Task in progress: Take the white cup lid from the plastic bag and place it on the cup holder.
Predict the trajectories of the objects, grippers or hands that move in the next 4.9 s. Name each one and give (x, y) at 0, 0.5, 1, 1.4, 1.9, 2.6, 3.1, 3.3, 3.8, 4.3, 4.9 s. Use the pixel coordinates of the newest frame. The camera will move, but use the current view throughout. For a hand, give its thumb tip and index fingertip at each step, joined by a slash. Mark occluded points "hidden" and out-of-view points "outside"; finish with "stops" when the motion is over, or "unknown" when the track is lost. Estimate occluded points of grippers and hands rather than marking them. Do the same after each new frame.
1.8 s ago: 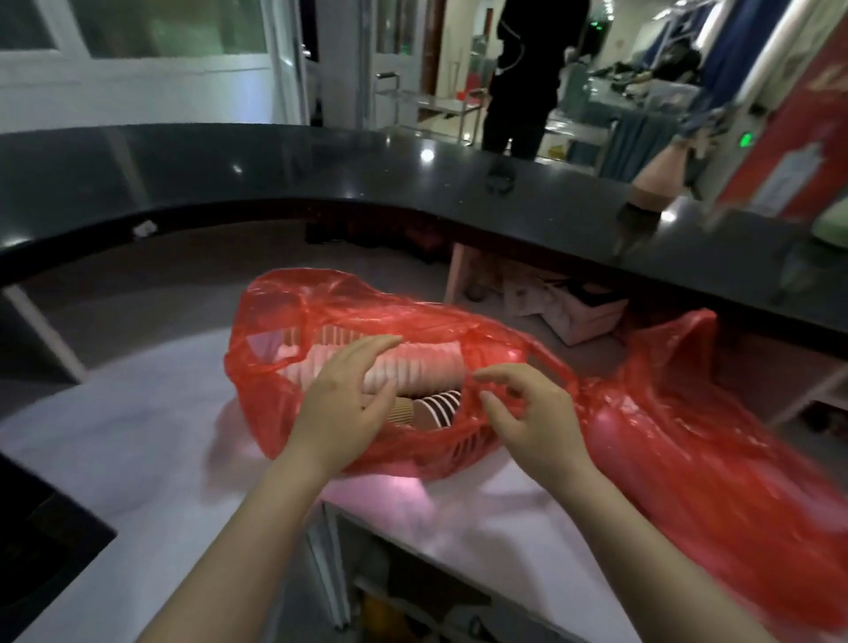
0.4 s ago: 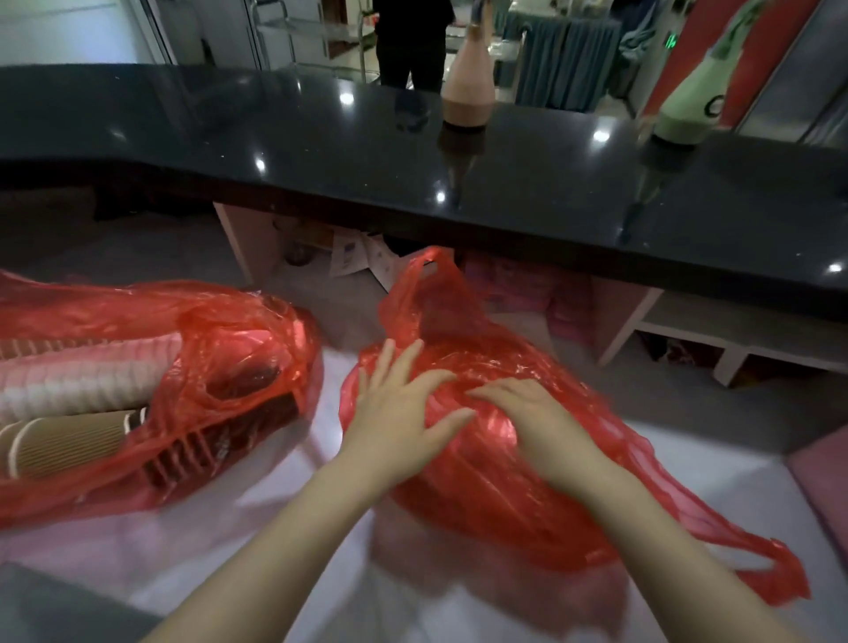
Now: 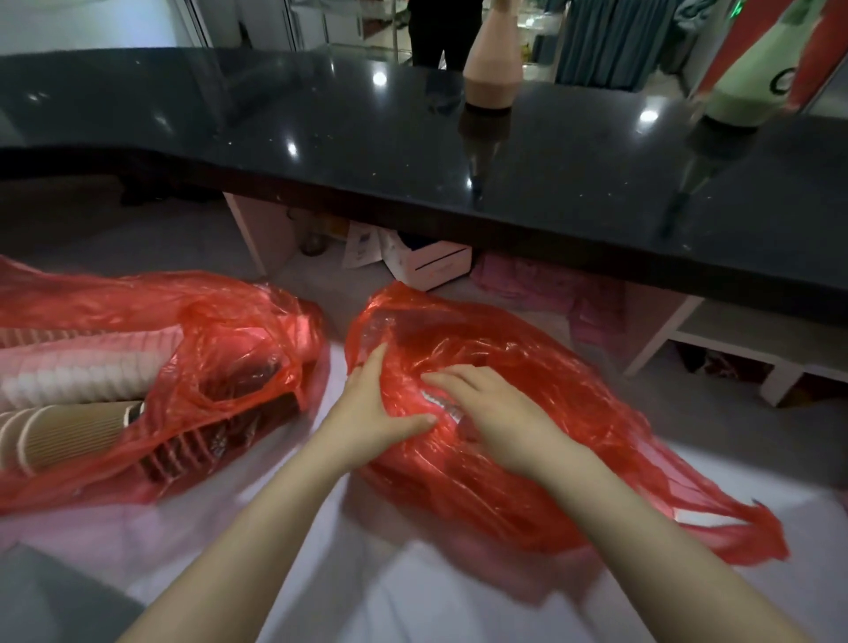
red plastic bag: (510, 431) (498, 456) (502, 469) (488, 468) (445, 490) stops
stack of white cup lids: (445, 408) (429, 438) (434, 434) (456, 401) (449, 301) outside hidden hidden hidden hidden hidden
left hand: (437, 420)/(385, 336) (367, 426)/(387, 348) (354, 409)/(378, 352) (345, 397)/(378, 341) (461, 340)/(432, 226) outside unknown
right hand: (460, 434)/(423, 371) (433, 473)/(405, 379) (440, 474)/(430, 382) (461, 440)/(464, 344) (445, 324)/(488, 235) outside unknown

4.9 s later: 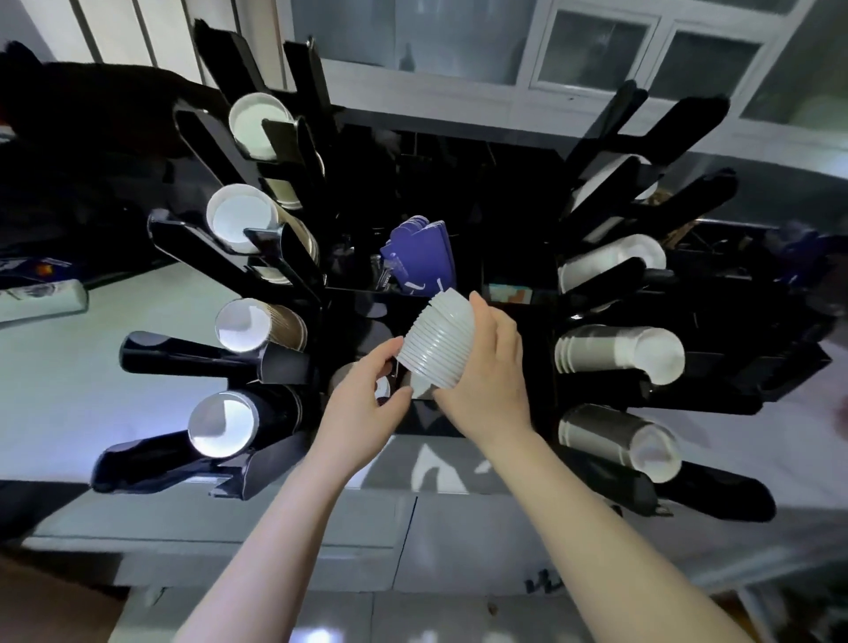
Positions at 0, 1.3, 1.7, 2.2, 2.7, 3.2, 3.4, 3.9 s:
stack of white cup lids: (437, 341) (438, 348) (430, 358) (429, 361) (442, 361) stops
left hand: (406, 388)/(408, 337) (433, 397)/(418, 336) (414, 403)/(399, 339) (412, 407)/(400, 344) (460, 349)/(450, 287) (824, 390)/outside outside outside
right hand: (430, 375)/(475, 294) (422, 399)/(440, 333) (431, 389)/(434, 351) (433, 378)/(430, 360) (476, 338)/(468, 306) outside outside outside

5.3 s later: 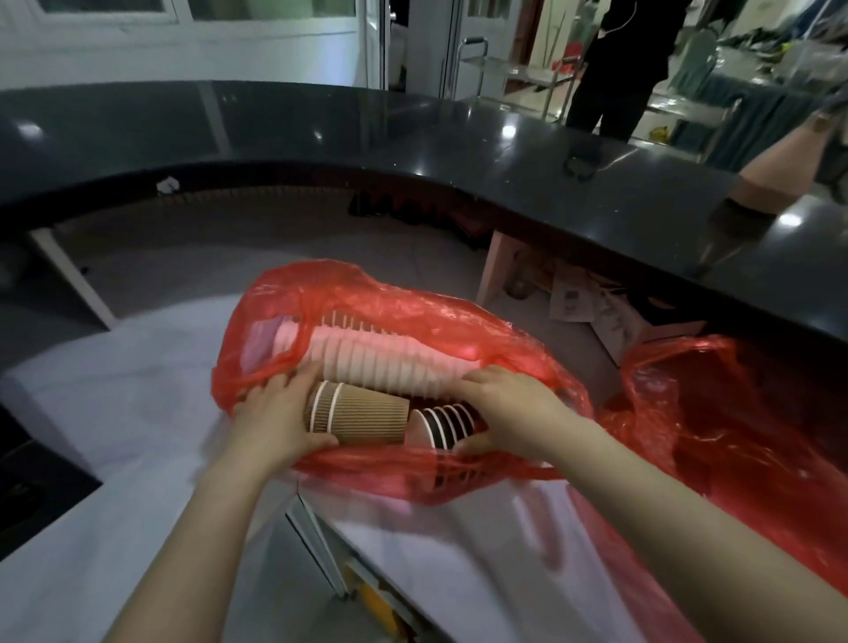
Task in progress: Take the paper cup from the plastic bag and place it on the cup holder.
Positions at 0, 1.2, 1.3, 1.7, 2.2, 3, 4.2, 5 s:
red plastic bag: (398, 378) (412, 397) stops
short stack of brown ribbed paper cups: (355, 414) (305, 351) (292, 366) (180, 496) hidden hidden hidden hidden
stack of black ribbed paper cups: (448, 428) (450, 374) (444, 383) (424, 398) outside hidden hidden hidden
left hand: (336, 441)/(318, 357) (249, 353)/(239, 318) (232, 371)/(220, 336) (93, 522)/(88, 494) unknown
right hand: (454, 450)/(433, 386) (453, 400)/(447, 329) (448, 399)/(436, 324) (435, 383)/(413, 346) outside unknown

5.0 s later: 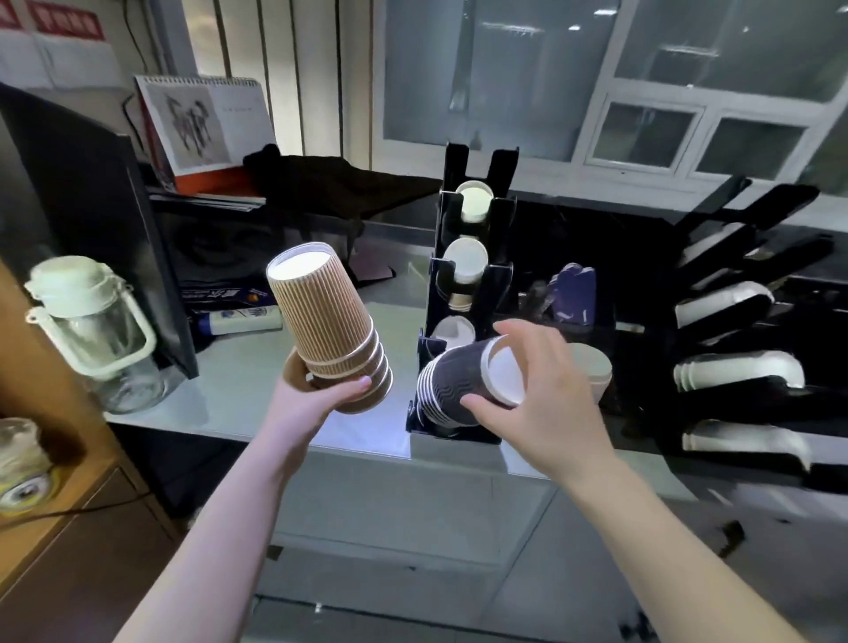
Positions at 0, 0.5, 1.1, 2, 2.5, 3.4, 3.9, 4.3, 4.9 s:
short stack of brown ribbed paper cups: (330, 327) (333, 325) (458, 235) (462, 306) (468, 306) hidden hidden hidden hidden
stack of black ribbed paper cups: (470, 382) (447, 398) (450, 401) (450, 401) (450, 401) hidden hidden hidden hidden
left hand: (373, 391)/(346, 343) (374, 398)/(350, 344) (452, 318)/(451, 244) (385, 315)/(389, 281) (473, 365)/(489, 327) outside outside outside outside
right hand: (464, 398)/(492, 328) (448, 405)/(441, 377) (442, 267)/(498, 178) (448, 325)/(449, 286) (503, 366)/(507, 326) outside outside outside outside

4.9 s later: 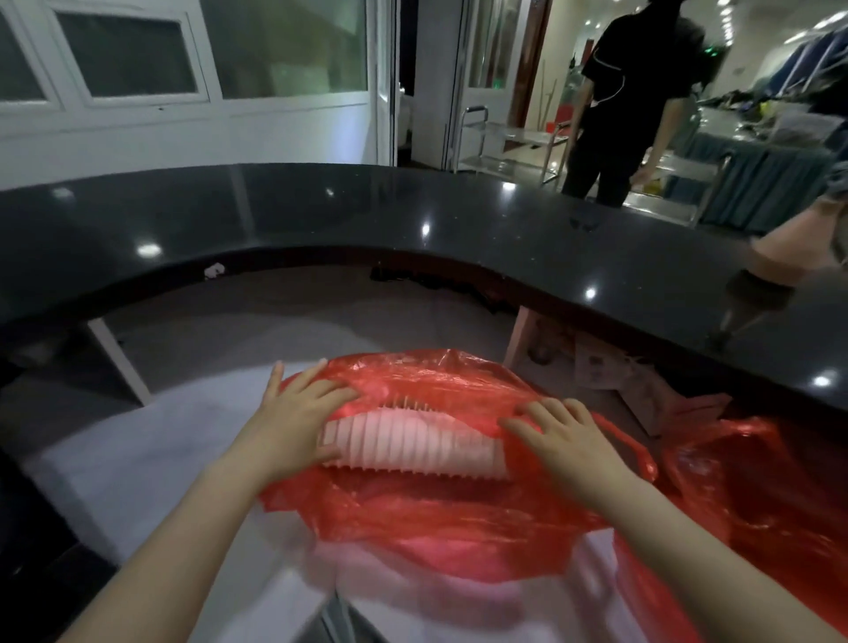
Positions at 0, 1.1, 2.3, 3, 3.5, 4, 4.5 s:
red plastic bag: (431, 457) (438, 488) (483, 459) (475, 472) (483, 479) stops
long stack of white paper cups: (413, 443) (425, 471) (383, 431) (375, 419) (355, 424) (226, 420) outside
left hand: (340, 444)/(358, 384) (310, 479)/(331, 442) (311, 434)/(320, 399) (311, 419)/(294, 375) (246, 404)/(244, 391) outside unknown
right hand: (545, 469)/(514, 426) (531, 433)/(519, 433) (444, 471)/(418, 388) (451, 485)/(453, 400) (463, 493)/(465, 421) (393, 513)/(394, 422) outside/(303, 558)

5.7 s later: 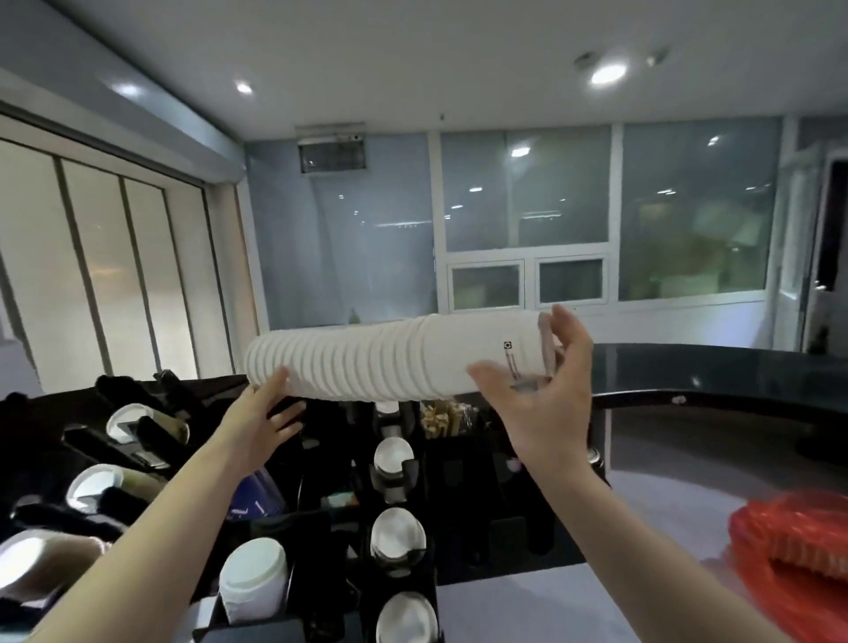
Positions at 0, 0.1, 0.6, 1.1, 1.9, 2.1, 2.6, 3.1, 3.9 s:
long stack of white paper cups: (404, 358) (415, 335) (405, 268) (374, 287) (376, 333) (372, 329) (370, 334) (370, 334) hidden
left hand: (283, 369)/(289, 368) (286, 364)/(294, 364) (334, 347)/(350, 355) (358, 352)/(378, 386) (357, 368)/(373, 389) (347, 367)/(355, 367) (382, 448)/(388, 399) (570, 496)/(586, 426) (835, 558)/outside
right hand: (472, 361)/(545, 306) (472, 325)/(540, 271) (421, 226)/(476, 143) (353, 245)/(379, 163) (358, 316)/(373, 257) (357, 321)/(371, 256) (421, 380)/(430, 336) (646, 484)/(631, 457) outside

